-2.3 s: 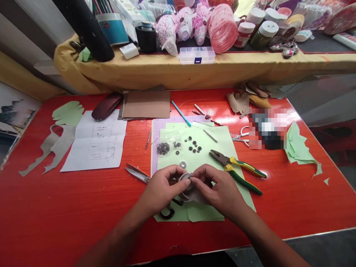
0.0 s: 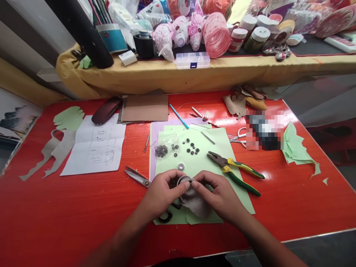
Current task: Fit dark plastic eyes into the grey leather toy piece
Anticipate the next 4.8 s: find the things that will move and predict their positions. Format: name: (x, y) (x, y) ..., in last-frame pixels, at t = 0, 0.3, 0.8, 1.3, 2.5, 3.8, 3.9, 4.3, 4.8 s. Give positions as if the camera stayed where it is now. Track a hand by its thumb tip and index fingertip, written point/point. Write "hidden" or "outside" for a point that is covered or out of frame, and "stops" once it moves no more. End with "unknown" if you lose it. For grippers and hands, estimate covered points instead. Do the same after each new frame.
grey leather toy piece: (192, 199) (192, 200) (183, 196) (184, 192) (183, 193) (182, 198) stops
green and yellow pliers: (229, 167) (229, 167) (227, 167) (230, 168) (213, 189) (210, 190) stops
left hand: (191, 182)/(188, 182) (192, 186)/(187, 184) (182, 180)/(177, 181) (184, 175)/(179, 177) (186, 177)/(183, 178) stops
right hand: (192, 182)/(193, 189) (193, 184)/(191, 187) (225, 177)/(225, 159) (232, 175)/(229, 163) (215, 196)/(201, 178) (214, 196)/(197, 178) (213, 195)/(197, 179) stops

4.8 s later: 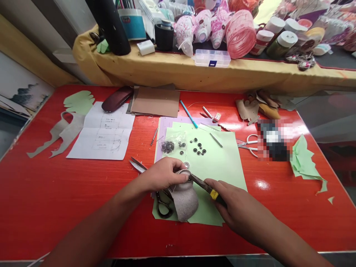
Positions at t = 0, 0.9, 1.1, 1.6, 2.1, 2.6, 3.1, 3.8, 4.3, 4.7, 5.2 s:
grey leather toy piece: (185, 197) (179, 199) (190, 201) (206, 225) (219, 223) (216, 220) (227, 226) (197, 199) (179, 185) (178, 182) (177, 181)
green and yellow pliers: (213, 193) (221, 195) (223, 192) (221, 173) (224, 169) (221, 171) (230, 167) (238, 174) (220, 197) (216, 193) (213, 193)
left hand: (190, 178)/(186, 178) (185, 182)/(180, 181) (192, 186)/(189, 185) (210, 213)/(206, 208) (212, 195)/(206, 195) (206, 191)/(200, 190) (205, 189)/(201, 191) (198, 189)/(194, 188) (190, 173)/(187, 173) (190, 170)/(187, 169) (187, 171)/(184, 171)
right hand: (218, 199)/(202, 182) (221, 202)/(208, 185) (218, 195)/(211, 189) (219, 168)/(212, 159) (220, 169)/(215, 171) (218, 173)/(217, 184) (240, 190)/(208, 165) (233, 189)/(219, 174) (221, 215)/(219, 213) (218, 211)/(216, 210) (216, 209)/(207, 199)

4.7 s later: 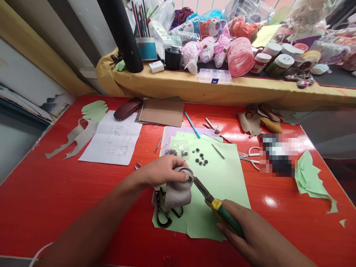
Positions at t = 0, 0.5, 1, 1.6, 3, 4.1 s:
grey leather toy piece: (179, 190) (178, 189) (180, 191) (180, 190) (182, 195) (190, 194)
left hand: (191, 178)/(188, 178) (188, 179)/(185, 179) (190, 178)/(187, 178) (192, 175)/(189, 176) (199, 183)/(193, 178) (204, 184)/(201, 178)
right hand: (217, 223)/(216, 222) (216, 220)/(207, 209) (215, 221)/(211, 213) (215, 218)/(210, 211) (216, 220)/(209, 210) (217, 210)/(212, 199)

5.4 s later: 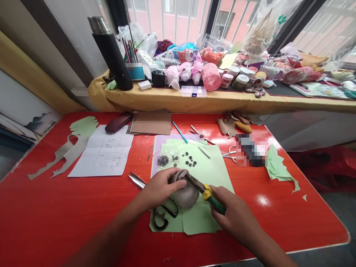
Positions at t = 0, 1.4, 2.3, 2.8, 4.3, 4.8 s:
grey leather toy piece: (186, 191) (182, 192) (180, 190) (165, 190) (177, 186) (178, 182)
green and yellow pliers: (207, 194) (207, 193) (202, 191) (232, 182) (224, 177) (224, 177)
left hand: (188, 181)/(189, 177) (186, 174)/(183, 178) (206, 205)/(204, 207) (170, 178)/(171, 174) (174, 171)/(179, 172) (182, 183)/(177, 165)
right hand: (216, 206)/(205, 191) (213, 199)/(205, 198) (200, 198)/(194, 199) (238, 188)/(229, 181) (185, 181)/(185, 185) (187, 184)/(190, 190)

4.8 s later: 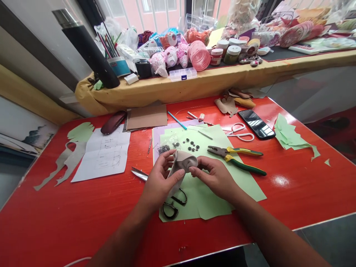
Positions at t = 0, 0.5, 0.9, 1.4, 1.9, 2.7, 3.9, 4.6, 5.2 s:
grey leather toy piece: (180, 168) (178, 181) (181, 183) (182, 184) (179, 183) (180, 191) (180, 184) (182, 187) (187, 183)
left hand: (184, 167)/(177, 151) (185, 167)/(181, 154) (187, 168)/(184, 152) (187, 168)/(183, 155) (183, 167)/(180, 158) (186, 169)/(186, 171) (184, 171)/(180, 156) (179, 169)/(181, 162) (181, 170)/(182, 161)
right hand: (190, 167)/(195, 174) (191, 171)/(187, 175) (190, 174)/(190, 175) (189, 175)/(190, 176) (194, 166)/(190, 159) (190, 167)/(191, 171) (194, 163)/(193, 171) (194, 163)/(195, 173) (197, 160)/(197, 172)

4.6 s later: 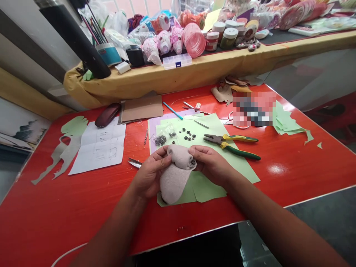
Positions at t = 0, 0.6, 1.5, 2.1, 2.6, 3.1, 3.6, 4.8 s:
grey leather toy piece: (176, 173) (182, 169) (173, 167) (166, 158) (168, 163) (172, 165) (170, 168) (177, 145)
large black-handled scissors: (146, 170) (146, 170) (146, 170) (146, 170) (146, 170) (146, 170) (146, 170) (155, 182)
left hand: (174, 155)/(175, 149) (175, 155)/(176, 148) (173, 159)/(176, 157) (161, 156)/(155, 148) (164, 160)/(163, 149) (169, 162)/(167, 152) (169, 164)/(168, 154) (163, 193)/(173, 185)
right hand: (188, 149)/(190, 159) (191, 146)/(192, 158) (188, 144)/(185, 149) (163, 153)/(172, 158) (165, 157)/(171, 161) (171, 159)/(174, 161) (169, 162)/(174, 166) (181, 135)/(184, 141)

